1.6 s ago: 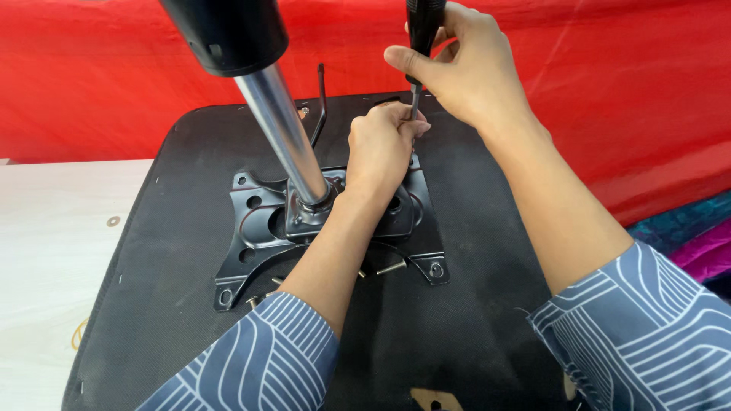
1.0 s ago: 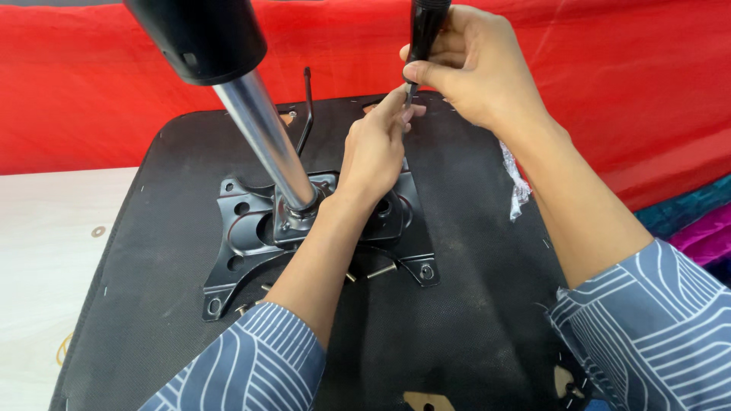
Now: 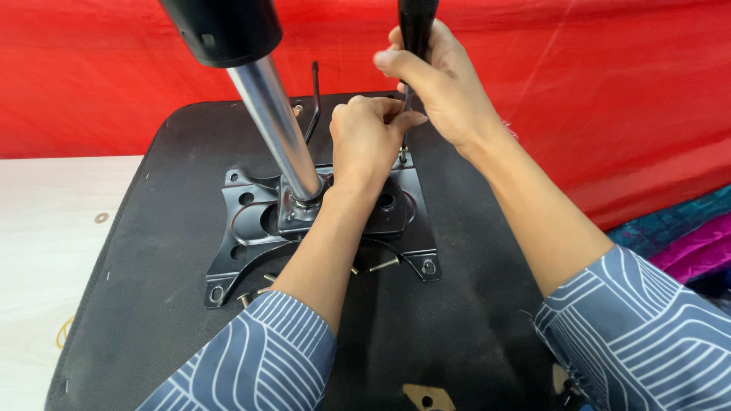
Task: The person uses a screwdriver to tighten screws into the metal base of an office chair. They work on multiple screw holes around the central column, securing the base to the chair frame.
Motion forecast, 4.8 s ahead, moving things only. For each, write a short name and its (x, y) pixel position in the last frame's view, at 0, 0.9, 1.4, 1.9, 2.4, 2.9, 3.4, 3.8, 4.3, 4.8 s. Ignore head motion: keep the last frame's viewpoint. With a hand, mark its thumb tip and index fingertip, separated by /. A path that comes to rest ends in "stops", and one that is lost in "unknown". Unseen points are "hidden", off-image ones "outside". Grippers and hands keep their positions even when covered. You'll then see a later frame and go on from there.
black-handled screwdriver: (415, 46) (409, 39) (396, 30) (403, 42) (435, 44) (427, 47) (397, 44) (399, 44) (412, 59) (400, 54)
left hand: (417, 115)/(402, 108) (413, 119)/(426, 120) (416, 119)/(411, 116) (418, 118)/(409, 124) (416, 126)/(420, 121) (421, 123)/(412, 124) (409, 117)/(411, 126) (413, 117)/(409, 124) (403, 145)/(414, 120) (406, 149)/(408, 135)
right hand: (381, 53)/(393, 39) (407, 81)/(417, 52) (363, 27)/(376, 25) (386, 81)/(398, 48) (395, 64)/(405, 44) (408, 82)/(421, 55) (397, 74)/(389, 36) (389, 73)/(400, 35) (387, 80)/(395, 76) (384, 76)/(396, 66)

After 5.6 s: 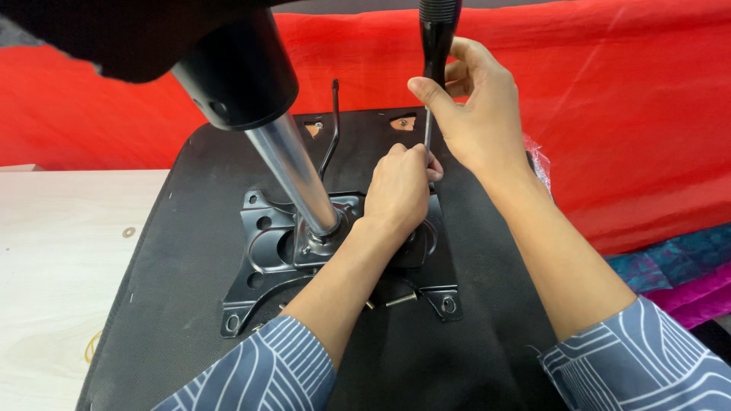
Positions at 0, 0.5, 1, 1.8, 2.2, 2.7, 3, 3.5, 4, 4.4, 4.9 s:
black-handled screwdriver: (434, 63) (416, 81) (429, 81) (436, 84) (427, 83) (443, 75) (426, 82) (422, 74) (387, 70) (420, 81) (450, 79)
left hand: (430, 173)/(433, 174) (425, 174)/(419, 175) (424, 173)/(422, 169) (418, 173)/(421, 166) (429, 161)/(415, 136) (420, 174)/(419, 143) (420, 171)/(421, 142) (425, 171)/(421, 155) (428, 165)/(422, 161) (427, 176)/(425, 162) (432, 151)/(439, 135)
right hand: (414, 84)/(432, 45) (391, 83)/(399, 97) (395, 96)/(405, 74) (405, 102)/(419, 104) (404, 106)/(417, 88) (423, 86)/(432, 43) (410, 91)/(433, 82) (417, 85)/(404, 78) (375, 88)/(377, 79) (408, 99)/(415, 70) (424, 88)/(434, 92)

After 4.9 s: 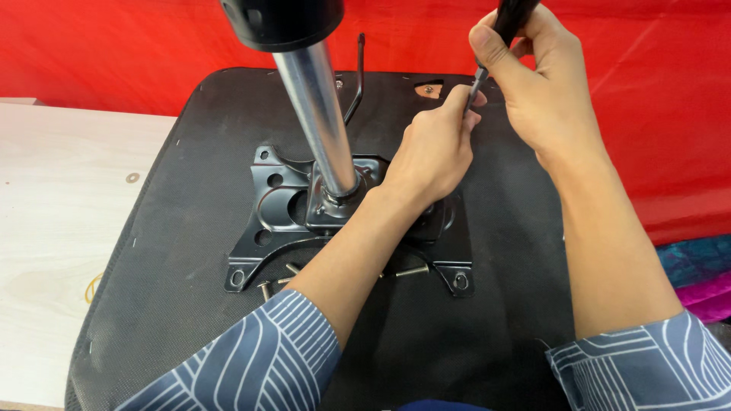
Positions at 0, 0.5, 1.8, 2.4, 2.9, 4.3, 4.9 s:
black-handled screwdriver: (503, 32) (487, 30) (489, 26) (506, 25) (479, 37) (483, 28) (482, 21)
left hand: (467, 116)/(477, 100) (472, 108)/(472, 112) (470, 148)/(471, 122) (452, 145)/(448, 138) (446, 144)/(454, 144) (459, 130)/(458, 132) (451, 136)/(461, 135)
right hand: (476, 38)/(483, 45) (470, 39)/(481, 10) (457, 52)/(488, 23) (479, 39)/(490, 14) (465, 59)/(479, 17) (432, 21)/(445, 52) (449, 39)/(469, 45)

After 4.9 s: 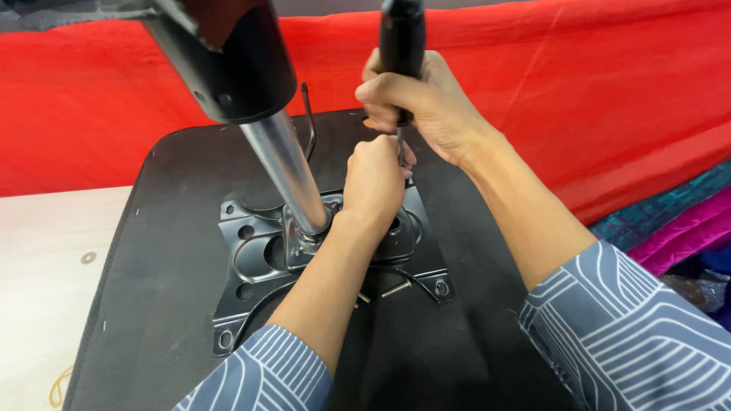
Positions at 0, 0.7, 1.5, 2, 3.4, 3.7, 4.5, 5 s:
black-handled screwdriver: (402, 69) (400, 87) (364, 96) (400, 84) (446, 78) (435, 72) (434, 74) (421, 74)
left hand: (399, 164)/(407, 163) (407, 163)/(414, 155) (391, 170)/(396, 147) (395, 160)/(403, 159) (409, 156)/(408, 146) (420, 175)/(410, 167) (406, 171)/(406, 159) (412, 176)/(399, 165)
right hand: (375, 91)/(393, 94) (385, 134)/(391, 115) (371, 135)/(369, 90) (387, 115)/(396, 86) (411, 89)/(438, 65) (418, 77)/(426, 48) (403, 90)/(427, 61) (402, 102)/(418, 68)

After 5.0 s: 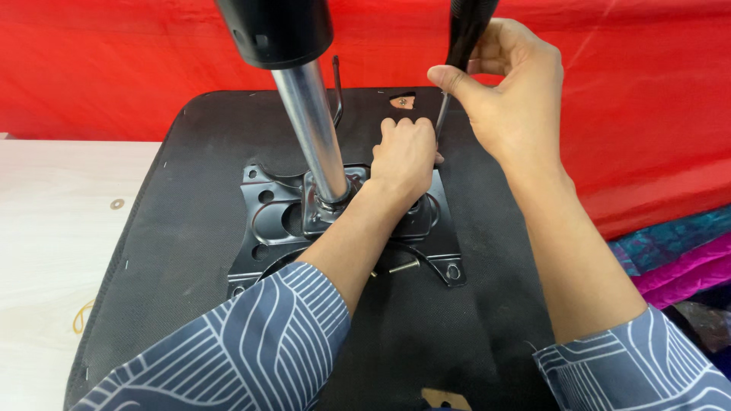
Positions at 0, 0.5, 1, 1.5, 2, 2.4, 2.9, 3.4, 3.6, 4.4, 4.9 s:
black-handled screwdriver: (459, 53) (490, 52) (475, 53) (470, 49) (480, 46) (472, 51) (469, 46) (492, 43) (515, 48) (557, 174) (526, 175)
left hand: (435, 160)/(423, 147) (433, 148)/(440, 136) (421, 145)/(427, 120) (427, 154)/(429, 130) (440, 156)/(428, 144) (444, 159)/(425, 151) (436, 151)/(431, 148) (433, 141)/(430, 137) (431, 144)/(428, 142) (411, 296)/(420, 281) (382, 295)/(388, 273)
right hand: (438, 76)/(459, 43) (448, 59)/(488, 39) (455, 59)/(479, 21) (461, 66)/(478, 29) (465, 59)/(485, 19) (452, 56)/(465, 19) (450, 65)/(469, 18) (477, 52)/(497, 27) (495, 56)/(516, 33) (568, 156)/(561, 164) (544, 161)/(529, 157)

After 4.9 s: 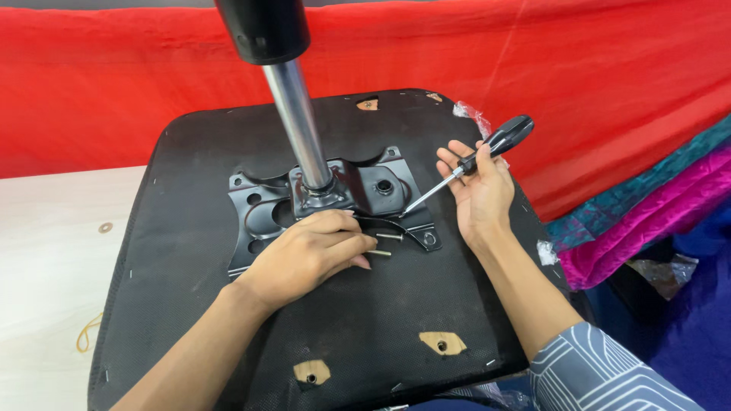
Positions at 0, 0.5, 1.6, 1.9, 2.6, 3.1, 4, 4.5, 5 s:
black-handled screwdriver: (477, 159) (455, 163) (378, 62) (355, 55) (343, 39) (336, 43) (315, 46) (326, 44) (323, 45)
black metal chair base plate with column: (320, 191) (317, 183) (286, 223) (285, 219) (285, 214) (288, 212) (317, 197) stops
left hand: (365, 266)/(368, 246) (356, 254)/(358, 240) (357, 146)/(307, 130) (361, 144)/(307, 123) (361, 146)/(316, 124) (360, 145)/(321, 123) (336, 112)/(326, 94) (317, 83)/(298, 59) (317, 71)/(315, 76)
right hand: (489, 144)/(478, 144) (458, 149)/(451, 154) (368, 61)/(380, 56) (341, 58)/(350, 46) (329, 51)/(338, 40) (323, 51)/(329, 38) (313, 71)/(317, 38) (318, 64)/(331, 45) (318, 61)/(325, 40)

